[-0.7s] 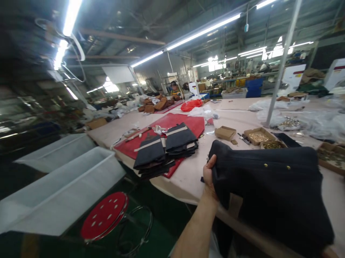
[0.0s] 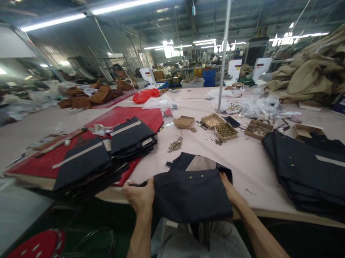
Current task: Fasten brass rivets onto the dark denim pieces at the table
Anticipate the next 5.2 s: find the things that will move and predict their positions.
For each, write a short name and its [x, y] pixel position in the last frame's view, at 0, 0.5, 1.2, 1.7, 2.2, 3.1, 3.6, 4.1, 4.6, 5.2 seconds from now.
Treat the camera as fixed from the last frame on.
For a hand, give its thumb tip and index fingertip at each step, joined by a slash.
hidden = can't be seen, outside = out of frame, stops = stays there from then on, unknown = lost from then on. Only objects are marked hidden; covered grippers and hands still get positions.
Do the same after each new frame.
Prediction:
dark denim piece with beige pocket and strip: [193, 190] [193, 192] [197, 193] [196, 193] [195, 193] [195, 191] [193, 192] [194, 184] [195, 181] [195, 191]
left hand: [154, 177]/[141, 178] [234, 207]/[233, 202] [205, 187]/[207, 176] [211, 173]/[211, 168] [213, 170]/[211, 170] [215, 169]/[209, 166] [216, 170]/[209, 167] [212, 169]/[209, 166] [211, 169]/[208, 167] [211, 171]/[211, 168]
right hand: [214, 186]/[209, 173] [218, 184]/[212, 169] [221, 180]/[215, 164] [222, 174]/[218, 169] [224, 171]/[222, 170] [225, 171]/[223, 172] [222, 171]/[221, 171] [227, 150]/[226, 150] [224, 142]/[223, 142] [223, 152]/[223, 154]

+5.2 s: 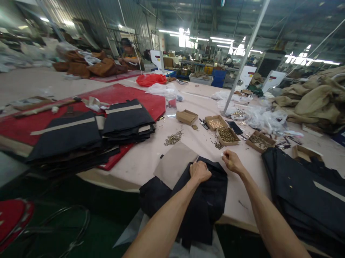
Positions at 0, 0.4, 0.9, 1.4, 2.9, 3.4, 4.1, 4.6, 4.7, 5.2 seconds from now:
dark denim piece with beige pocket and strip: [186, 192] [185, 192] [184, 192] [182, 189] [181, 186] [179, 185] [182, 198] stops
small brass ring fitting: hidden hidden hidden hidden hidden [181, 139] [202, 174] [205, 171] stops
right hand: [223, 157]/[223, 159] [216, 177]/[214, 176] [216, 176]/[214, 175] [213, 175]/[214, 172] [180, 142]/[177, 139] [181, 139]/[183, 142] [206, 177]/[205, 177] [207, 175]/[209, 172] stops

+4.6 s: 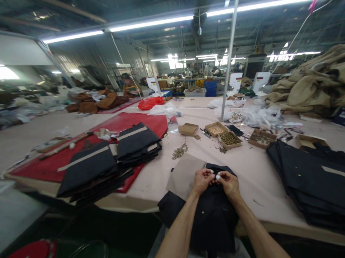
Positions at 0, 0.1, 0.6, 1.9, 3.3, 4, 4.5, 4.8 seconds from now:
small brass ring fitting: [215, 175] [216, 175] [216, 176] [215, 177] [216, 172] [222, 176] stops
left hand: [215, 176]/[215, 173] [216, 176]/[215, 173] [216, 177]/[216, 176] [215, 174]/[215, 176] [216, 173]/[214, 176] [221, 177]/[220, 180] [223, 178]/[222, 180] [222, 180]/[221, 180]
right hand: [218, 177]/[219, 175] [218, 177]/[219, 175] [219, 177]/[219, 175] [222, 175]/[222, 173] [222, 179]/[219, 177] [227, 176]/[225, 174] [229, 179]/[227, 176] [230, 180]/[227, 177]

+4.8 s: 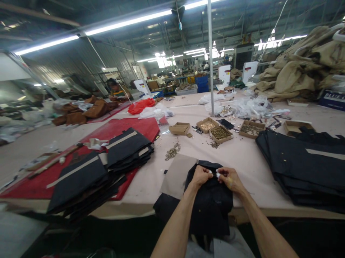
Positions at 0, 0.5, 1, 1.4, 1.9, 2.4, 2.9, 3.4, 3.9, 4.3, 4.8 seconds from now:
left hand: [212, 177]/[211, 177] [212, 176]/[212, 176] [212, 175]/[211, 176] [210, 176]/[210, 176] [210, 178]/[210, 177] [210, 177]/[209, 174] [203, 174]/[203, 172] [203, 176]/[203, 174] [204, 175]/[203, 173] [205, 175]/[202, 171] [204, 175]/[201, 174]
right hand: [218, 176]/[217, 173] [220, 177]/[219, 174] [218, 177]/[216, 175] [215, 181]/[212, 176] [213, 178]/[213, 177] [211, 176]/[211, 175] [209, 177]/[207, 173] [211, 177]/[209, 175] [211, 175]/[210, 175] [212, 174]/[210, 173] [226, 157]/[226, 156]

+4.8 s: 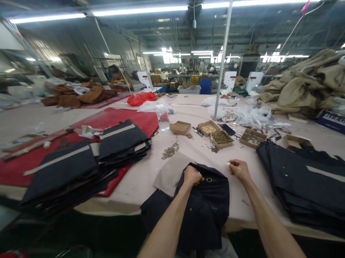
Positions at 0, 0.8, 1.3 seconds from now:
right hand: [228, 164]/[227, 162] [219, 155]/[218, 156] [210, 168]/[210, 166]

